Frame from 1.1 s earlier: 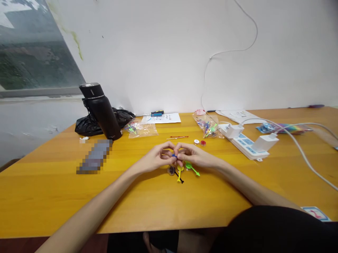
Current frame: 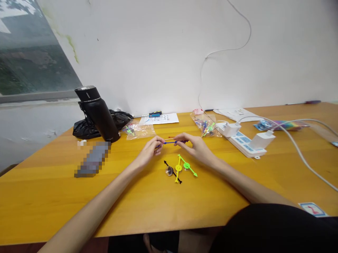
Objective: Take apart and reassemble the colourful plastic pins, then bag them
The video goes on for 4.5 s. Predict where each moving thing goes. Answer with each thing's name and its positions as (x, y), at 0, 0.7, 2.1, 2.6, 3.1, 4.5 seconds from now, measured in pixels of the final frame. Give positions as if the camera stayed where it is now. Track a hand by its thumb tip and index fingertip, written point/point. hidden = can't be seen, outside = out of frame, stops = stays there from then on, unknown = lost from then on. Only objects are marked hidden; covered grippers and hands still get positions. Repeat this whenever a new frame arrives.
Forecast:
blue arrow pin: (168, 143) (168, 137) (164, 140) (160, 141) stops
blue round pin base: (158, 147) (151, 142) (155, 144) (170, 149) (173, 149) hidden
black round pin base: (170, 171) (170, 171) (170, 171) (170, 171) (170, 171) (169, 161)
left hand: (162, 143)/(164, 144) (161, 139)/(161, 143) (157, 145)/(163, 141) (173, 152)/(174, 146) (173, 151)/(175, 150) (171, 160)/(171, 160)
right hand: (178, 143)/(174, 141) (181, 137)/(180, 137) (178, 144)/(176, 146) (173, 155)/(168, 148) (174, 154)/(169, 148) (184, 139)/(179, 139)

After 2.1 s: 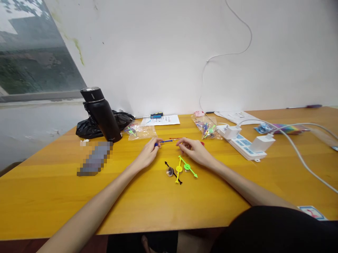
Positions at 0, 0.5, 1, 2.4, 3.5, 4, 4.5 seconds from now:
blue round pin base: (156, 145) (171, 150) (174, 150) hidden (197, 139) stops
black arrow pin: (173, 173) (173, 173) (173, 173) (174, 166) (174, 146) (175, 150) (174, 150)
black round pin base: (170, 171) (170, 171) (170, 171) (170, 162) (173, 147) (173, 150) (172, 150)
left hand: (159, 146)/(164, 142) (174, 153)/(175, 147) (174, 152)/(176, 151) (172, 161)/(172, 161) (172, 150)/(171, 144) (176, 154)/(173, 149) (174, 150)/(174, 149)
right hand: (179, 145)/(177, 147) (174, 156)/(169, 149) (175, 155)/(170, 149) (185, 141)/(180, 140) (176, 151)/(175, 147) (176, 155)/(171, 149) (177, 152)/(173, 148)

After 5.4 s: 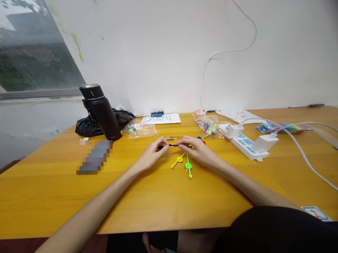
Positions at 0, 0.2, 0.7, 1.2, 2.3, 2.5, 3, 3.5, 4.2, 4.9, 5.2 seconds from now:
black arrow pin: (174, 145) (176, 147) (169, 139) hidden (166, 141) stops
black round pin base: (160, 148) (160, 149) (152, 141) hidden (191, 134) (192, 132) (199, 146) (200, 147) hidden hidden hidden
yellow arrow pin: (178, 160) (178, 160) (178, 160) (178, 160) (178, 160) (181, 159) (178, 157) (180, 155) (176, 148) stops
yellow round pin base: (180, 160) (180, 160) (180, 160) (180, 160) (180, 160) (180, 159) (178, 157) (178, 156) (174, 150) (175, 151) (171, 150)
left hand: (170, 145)/(168, 148) (171, 147)/(169, 151) (157, 141)/(157, 143) unknown
right hand: (179, 146)/(175, 146) (180, 147)/(174, 148) (186, 140)/(181, 139) (182, 143)/(177, 141) (188, 135)/(191, 134) (191, 135)/(192, 132) (196, 146)/(198, 144) (197, 147)/(200, 145) (177, 152)/(173, 149) (179, 154)/(175, 150) (179, 152)/(177, 153)

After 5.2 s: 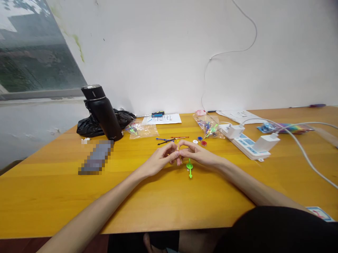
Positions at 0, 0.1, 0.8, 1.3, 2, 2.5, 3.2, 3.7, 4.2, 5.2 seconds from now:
yellow arrow pin: (178, 150) (179, 150) (178, 141) (177, 143) (168, 143) (171, 144) stops
yellow round pin base: (172, 150) (171, 149) (163, 148) (160, 146) (152, 143) (153, 138) (179, 147) (187, 148) (193, 148) hidden
green arrow pin: (190, 167) (190, 167) (190, 167) (190, 167) (190, 167) (190, 167) (190, 167) (190, 166) (186, 163) (179, 156)
green round pin base: (190, 166) (190, 166) (190, 166) (190, 166) (190, 166) (190, 166) (190, 166) (189, 166) (185, 162) (178, 154)
left hand: (181, 152)/(178, 156) (181, 152)/(179, 158) (168, 145)/(168, 147) (169, 143)/(169, 146) (160, 142)/(159, 143) (156, 138)/(157, 135) (177, 150)/(179, 145) (182, 170)/(194, 168) (176, 156)/(177, 157) (178, 151)/(177, 150)
right hand: (180, 152)/(178, 153) (180, 152)/(178, 154) (181, 143)/(179, 143) (182, 144)/(180, 142) (183, 144)/(180, 147) (182, 144)/(178, 144) (178, 150)/(180, 149) (198, 131)/(202, 134) (193, 148)/(193, 147) (181, 151)/(177, 149)

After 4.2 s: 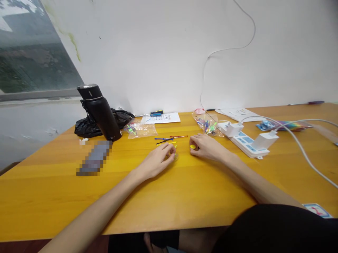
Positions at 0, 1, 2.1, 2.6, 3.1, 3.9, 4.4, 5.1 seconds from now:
green arrow pin: (185, 162) (177, 155) (176, 145) (176, 148) (178, 152) (179, 158) (181, 156) (176, 140)
green round pin base: (184, 161) (177, 153) (176, 145) (176, 148) (177, 153) (175, 158) (177, 160) (163, 154)
left hand: (175, 155)/(175, 156) (177, 150)/(176, 149) (176, 147)/(176, 148) (179, 150)/(178, 152) (178, 152)/(177, 156) (182, 159)/(180, 161) (184, 164)/(182, 164) (170, 145)/(170, 145)
right hand: (192, 147)/(191, 146) (180, 150)/(175, 148) (178, 149)/(172, 142) (179, 153)/(173, 147) (181, 155)/(175, 152) (180, 158)/(180, 159) (182, 162)/(181, 162) (180, 143)/(179, 142)

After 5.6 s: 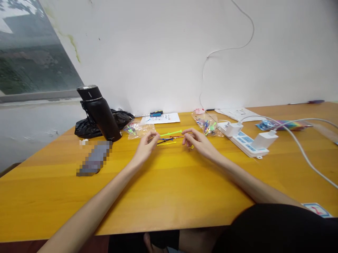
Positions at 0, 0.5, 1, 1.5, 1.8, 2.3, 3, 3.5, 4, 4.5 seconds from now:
green arrow pin: (170, 134) (165, 141) stops
green round pin base: (155, 148) (148, 143) (155, 144) (163, 145) (167, 146) (181, 143) (208, 120) (208, 133) (210, 140) (211, 141)
left hand: (161, 136)/(158, 139) (158, 139)/(157, 141) (156, 141)/(156, 142) (157, 144)/(160, 139) (172, 146)/(174, 145) (174, 151)/(178, 153) (174, 159)/(180, 161) stops
right hand: (184, 135)/(182, 136) (179, 145)/(177, 149) (179, 149)/(176, 152) (179, 150)/(175, 151) (176, 150)/(172, 144) (178, 146)/(182, 143) (202, 121)/(206, 123) (205, 133)/(209, 130) (205, 136)/(210, 134) (177, 158)/(183, 162)

